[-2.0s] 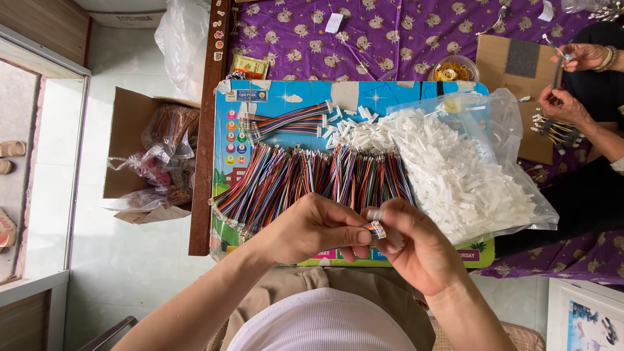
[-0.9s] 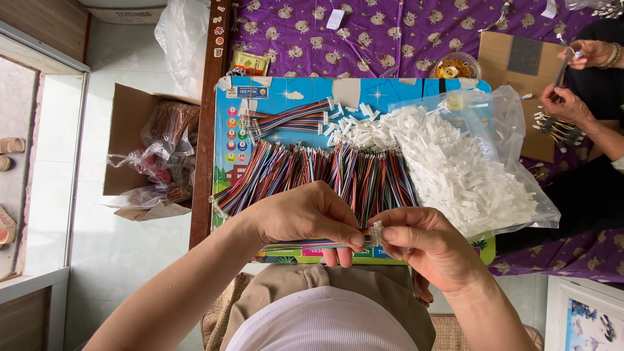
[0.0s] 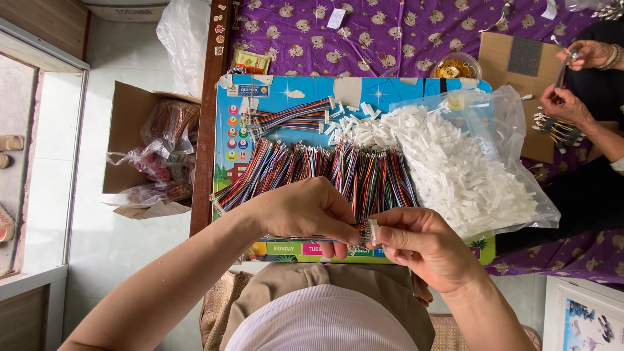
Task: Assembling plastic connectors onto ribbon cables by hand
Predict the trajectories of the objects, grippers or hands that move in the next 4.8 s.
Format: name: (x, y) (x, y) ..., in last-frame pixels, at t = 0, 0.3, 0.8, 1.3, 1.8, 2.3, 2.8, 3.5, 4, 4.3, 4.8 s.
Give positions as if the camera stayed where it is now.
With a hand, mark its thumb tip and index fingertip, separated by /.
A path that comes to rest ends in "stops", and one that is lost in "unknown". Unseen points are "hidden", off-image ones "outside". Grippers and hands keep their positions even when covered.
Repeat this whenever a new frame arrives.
multicolored ribbon cable: (308, 239) (309, 239) (310, 240) (313, 243) (328, 237) (313, 224) (302, 222) (306, 220) (280, 118) stops
white plastic connector: (373, 232) (372, 234) (374, 231) (372, 234) (370, 224) (368, 224) (363, 226) (369, 217) (338, 154) (323, 125) (323, 125)
multicolored ribbon cable: hidden hidden hidden hidden hidden hidden hidden hidden hidden (411, 196) (399, 168)
left hand: (359, 241)/(346, 251) (357, 243)/(347, 251) (363, 240)/(353, 248) (363, 248)/(353, 254) (366, 234)/(356, 246) (355, 227)/(340, 245) (348, 226)/(330, 243) (354, 216)/(343, 227) (322, 125)/(326, 112) (337, 164)/(344, 147) (407, 221)/(408, 239)
right hand: (381, 235)/(371, 224) (378, 236)/(369, 227) (379, 234)/(371, 226) (375, 236)/(368, 230) (365, 230)/(365, 224) (366, 230)/(364, 221) (359, 234)/(359, 226) (369, 225)/(366, 212) (444, 202)/(444, 208) (415, 231)/(428, 232) (410, 230)/(407, 238)

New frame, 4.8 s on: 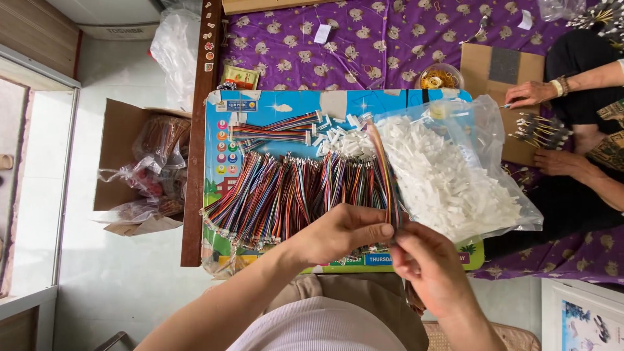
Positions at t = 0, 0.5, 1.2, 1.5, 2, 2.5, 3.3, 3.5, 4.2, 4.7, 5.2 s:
multicolored ribbon cable: (386, 177) (373, 173) (348, 209) (354, 247) (349, 252) (348, 256) (371, 214) (336, 218) (347, 259) (310, 255) (310, 253)
white plastic connector: hidden hidden hidden hidden hidden hidden hidden (388, 207) (361, 237) (374, 240) (372, 242)
white plastic connector: hidden hidden hidden hidden hidden hidden hidden (396, 227) (399, 248) (401, 264) (403, 267)
left hand: (392, 230)/(395, 247) (381, 226)/(383, 243) (337, 162)/(350, 163) (379, 221)/(377, 234) (385, 236)/(381, 246) (383, 235)/(376, 248) (379, 210)/(381, 222) (354, 205)/(357, 226) (367, 271)/(370, 275) (359, 257)/(361, 263) (360, 253)/(361, 262)
right hand: (399, 238)/(396, 246) (371, 241)/(377, 258) (362, 268)/(353, 276) (388, 198)/(372, 214) (396, 206)/(374, 212) (387, 200)/(371, 211) (380, 189)/(372, 188) (393, 213)/(382, 189) (369, 242)/(352, 228) (382, 242)/(372, 239) (381, 244)/(372, 240)

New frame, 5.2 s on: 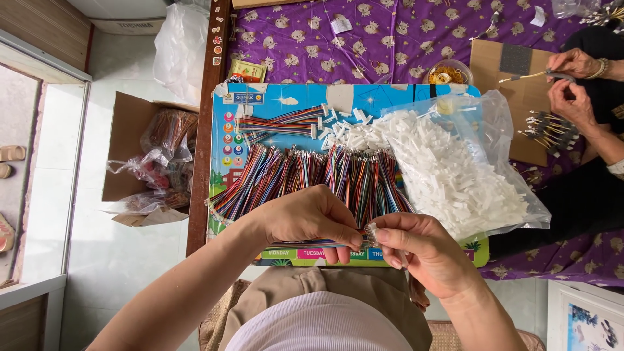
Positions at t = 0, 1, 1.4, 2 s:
white plastic connector: (372, 233) (371, 238) (368, 238) (359, 236)
left hand: (359, 242)/(360, 251) (360, 247)/(355, 254) (358, 246)/(352, 252) (354, 242)/(345, 249)
right hand: (381, 235)/(372, 231) (381, 241)/(375, 231) (372, 241)/(369, 237) (361, 241)/(360, 235)

